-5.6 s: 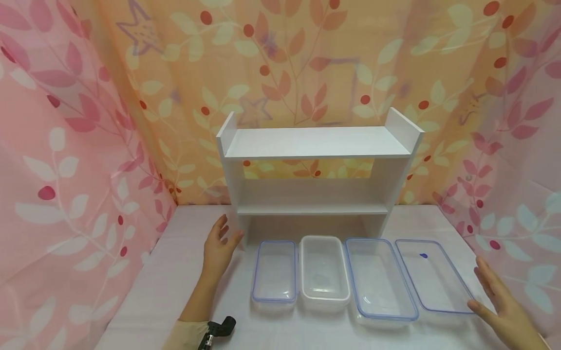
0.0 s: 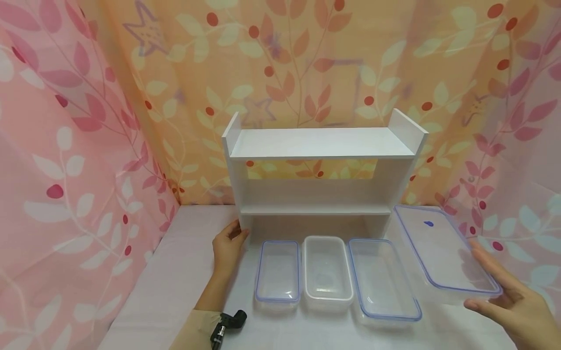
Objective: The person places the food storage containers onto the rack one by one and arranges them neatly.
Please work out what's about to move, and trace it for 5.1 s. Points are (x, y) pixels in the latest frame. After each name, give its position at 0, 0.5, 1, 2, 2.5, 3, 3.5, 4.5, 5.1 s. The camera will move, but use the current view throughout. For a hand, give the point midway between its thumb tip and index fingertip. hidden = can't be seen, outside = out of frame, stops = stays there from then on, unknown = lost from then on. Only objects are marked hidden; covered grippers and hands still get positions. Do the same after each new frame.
large clear container with purple-rimmed lid and blue valve: (444, 253) (430, 248) (423, 241) (408, 203) (395, 175) (376, 149) (350, 134) (313, 130) (299, 126)
right hand: (472, 277) (462, 271) (458, 265) (446, 222) (435, 189) (413, 156) (382, 136) (333, 129) (316, 124)

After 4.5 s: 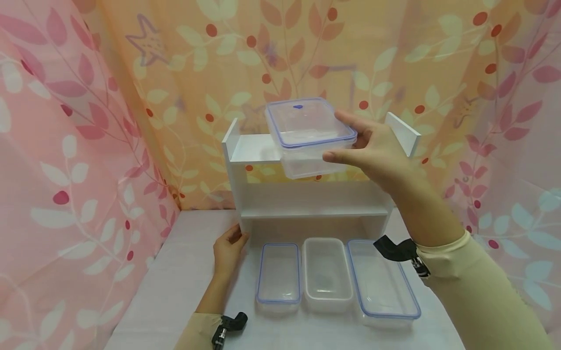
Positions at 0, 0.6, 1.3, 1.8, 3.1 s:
large clear container with purple-rimmed lid and blue valve: (309, 133) (296, 130) (282, 125) (270, 126) (260, 131)
right hand: (329, 132) (312, 128) (296, 123) (283, 125) (270, 129)

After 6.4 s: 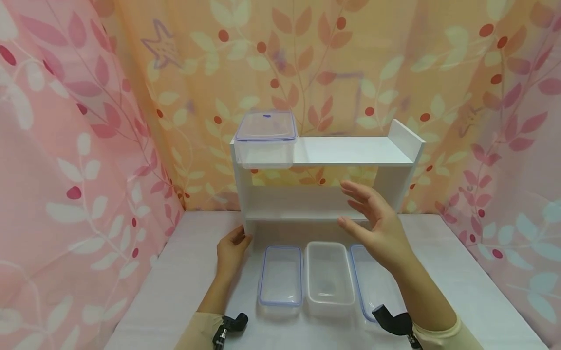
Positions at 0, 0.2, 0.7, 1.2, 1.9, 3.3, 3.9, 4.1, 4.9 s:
right hand: (341, 204) (349, 215) (370, 234) (386, 250) (397, 266) (401, 289) (397, 301) stops

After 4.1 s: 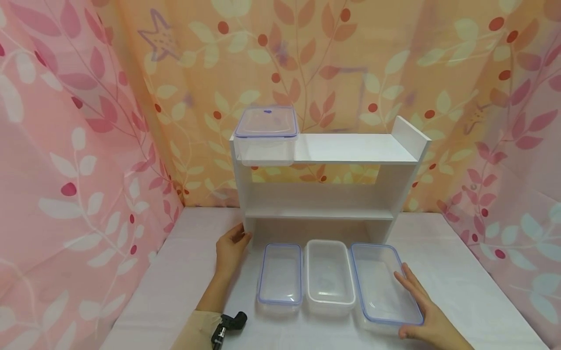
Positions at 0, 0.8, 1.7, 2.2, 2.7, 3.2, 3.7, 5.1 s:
large clear container with light-blue-rimmed lid: (386, 286) (386, 287) (390, 285) (393, 283) (397, 283) (398, 279) (398, 269) (411, 233)
right hand: (397, 304) (399, 305) (404, 300) (407, 299) (412, 299) (415, 296) (418, 288) (440, 250)

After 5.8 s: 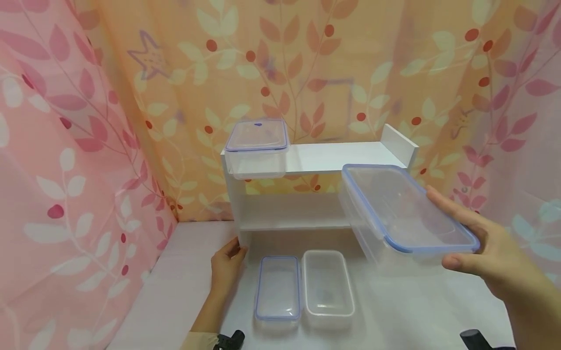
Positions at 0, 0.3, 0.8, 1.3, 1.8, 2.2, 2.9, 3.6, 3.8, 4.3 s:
large clear container with light-blue-rimmed lid: (403, 217) (406, 209) (403, 191) (389, 167) (379, 154) (372, 148) (365, 140) stops
right hand: (436, 228) (439, 219) (437, 193) (418, 166) (405, 147) (395, 140) (384, 132) stops

